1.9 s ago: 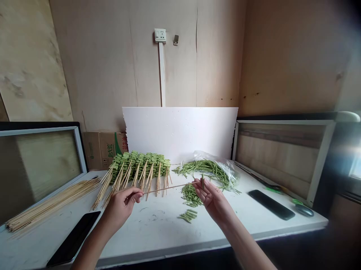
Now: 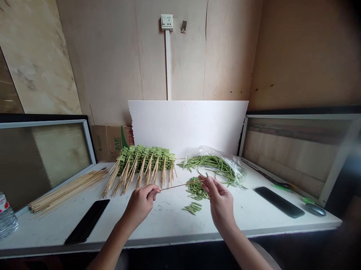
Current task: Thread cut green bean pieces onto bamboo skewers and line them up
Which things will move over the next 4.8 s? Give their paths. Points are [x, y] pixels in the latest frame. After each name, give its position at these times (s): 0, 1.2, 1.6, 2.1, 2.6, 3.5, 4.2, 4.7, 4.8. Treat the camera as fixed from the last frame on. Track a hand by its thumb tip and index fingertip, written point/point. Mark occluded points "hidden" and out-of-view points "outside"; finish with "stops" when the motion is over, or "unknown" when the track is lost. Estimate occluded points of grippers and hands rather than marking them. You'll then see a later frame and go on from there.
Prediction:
cut green bean piece: [206, 176] [183, 181] [183, 182] [185, 185] [185, 185] [184, 185] [187, 190] [181, 180] [181, 181]
cut green bean piece: hidden [196, 204] [200, 186] [209, 175] [209, 176] [207, 176] [190, 189] [183, 179] [183, 180]
left hand: [156, 189]/[159, 194] [160, 189]/[161, 196] [160, 188]/[161, 195] [163, 191]/[164, 198] [162, 191]/[163, 198] [161, 191]/[162, 198] [166, 194]/[169, 200] [158, 189]/[160, 194] [158, 189]/[160, 194]
right hand: [209, 179]/[205, 177] [196, 200]/[196, 204] [200, 187]/[199, 186] [211, 176]/[208, 175] [211, 176]/[207, 175] [209, 177]/[206, 176] [192, 188]/[191, 187] [192, 205]/[197, 207] [192, 207]/[196, 209]

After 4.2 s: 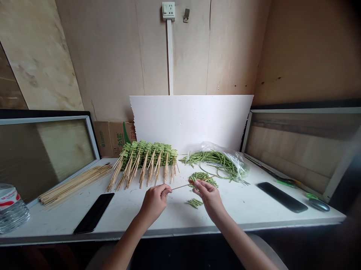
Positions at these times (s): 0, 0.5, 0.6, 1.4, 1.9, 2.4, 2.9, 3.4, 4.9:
bamboo skewer: [184, 186] [179, 176] [179, 177] [182, 183] [181, 183] [181, 183] [185, 185] [180, 177] [181, 183]
cut green bean piece: [190, 184] [183, 175] [184, 176] [188, 181] [187, 181] [188, 181] [186, 178] [184, 175] [187, 182]
cut green bean piece: [193, 184] [186, 174] [186, 175] [191, 180] [190, 181] [190, 180] [188, 177] [185, 174] [189, 181]
cut green bean piece: hidden [196, 201] [196, 202] [213, 172] [212, 172] [211, 172] [197, 182] [187, 174] [191, 180]
cut green bean piece: hidden hidden hidden hidden hidden hidden hidden [197, 202] [211, 173]
left hand: [169, 189]/[172, 194] [161, 183]/[164, 188] [161, 184]/[164, 189] [166, 186]/[167, 192] [165, 186]/[167, 192] [165, 187]/[167, 192] [168, 188]/[171, 194] [161, 184]/[164, 189] [164, 188]/[167, 193]
right hand: [195, 183]/[194, 182] [195, 199]/[200, 201] [194, 201]/[199, 203] [215, 172]/[211, 171] [214, 172]/[211, 171] [213, 172]/[210, 173] [199, 180]/[197, 181] [196, 200]/[199, 201] [213, 174]/[210, 173]

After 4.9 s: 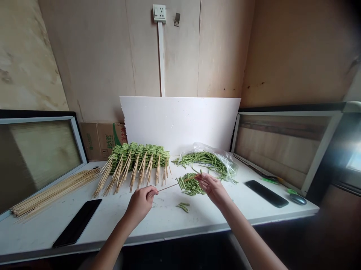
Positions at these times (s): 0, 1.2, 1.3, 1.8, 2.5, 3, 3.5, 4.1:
cut green bean piece: [180, 182] [176, 177] [177, 176] [180, 181] hidden hidden hidden [177, 178]
cut green bean piece: [182, 181] [178, 176] [178, 175] [182, 180] hidden hidden hidden [178, 177]
cut green bean piece: [201, 174] [180, 175] [180, 175] [183, 180] hidden hidden hidden [180, 176]
cut green bean piece: hidden [185, 193] [191, 186] [201, 171] [202, 172] [200, 173] [183, 176] [182, 175]
right hand: [203, 174]/[200, 174] [187, 195]/[187, 196] [190, 188]/[191, 187] [204, 173]/[200, 173] [204, 172]/[201, 172] [201, 174]/[198, 175] [188, 185]/[185, 186] [185, 201]/[184, 202]

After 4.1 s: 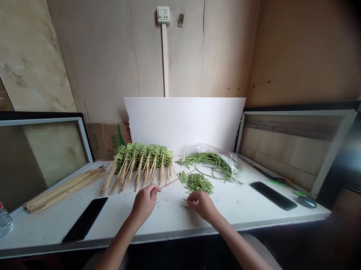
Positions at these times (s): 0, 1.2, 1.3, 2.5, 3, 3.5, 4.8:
cut green bean piece: [188, 201] [205, 172] [205, 172] [187, 175] hidden hidden hidden
cut green bean piece: [187, 207] [187, 207] [187, 207] [185, 208] [205, 174] stops
right hand: [189, 201]/[188, 202] [208, 173]/[204, 173] [207, 173]/[203, 173] [184, 207]/[185, 210] [207, 174]/[203, 176] [208, 174]/[204, 174] [205, 175]/[202, 177]

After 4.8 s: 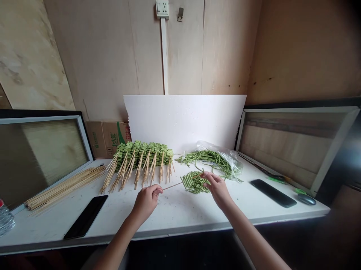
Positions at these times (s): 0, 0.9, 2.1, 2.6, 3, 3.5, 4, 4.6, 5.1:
bamboo skewer: [178, 184] [172, 184] hidden hidden [157, 180] [136, 196] stops
cut green bean piece: [182, 182] [178, 183] hidden hidden [158, 198] [157, 192] hidden hidden hidden
cut green bean piece: [203, 172] [187, 181] hidden hidden [167, 196] [166, 191] hidden hidden hidden
long green bean: hidden hidden hidden [207, 148] [199, 151] [183, 158] [167, 186] [169, 192] [170, 194]
right hand: [205, 172]/[202, 174] [200, 178]/[196, 176] [209, 152]/[210, 152] [209, 152]/[208, 151] unknown

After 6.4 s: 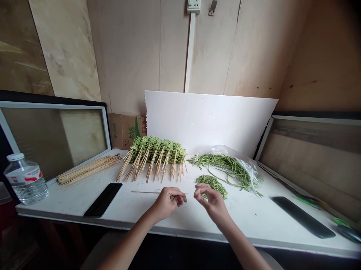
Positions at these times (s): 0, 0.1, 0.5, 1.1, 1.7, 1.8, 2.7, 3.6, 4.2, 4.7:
long green bean: [178, 197] [178, 193] [178, 194] [184, 195] [185, 199] [185, 201] [186, 203] [167, 188] [180, 192] [185, 196]
left hand: [181, 197]/[187, 201] [182, 194]/[187, 197] [184, 193]/[188, 193] [185, 197]/[187, 196] [182, 198]/[187, 203] [181, 199]/[185, 208] [182, 205]/[186, 214] [172, 180]/[171, 184] [179, 184]/[176, 185] [187, 196]/[189, 197]
right hand: [195, 193]/[195, 196] [196, 191]/[196, 192] [193, 200]/[192, 192] [192, 198]/[190, 195] [190, 199]/[188, 200] [191, 201]/[188, 203] [191, 201]/[189, 204] [207, 186]/[209, 188] [195, 193]/[193, 193] [189, 198]/[188, 198]

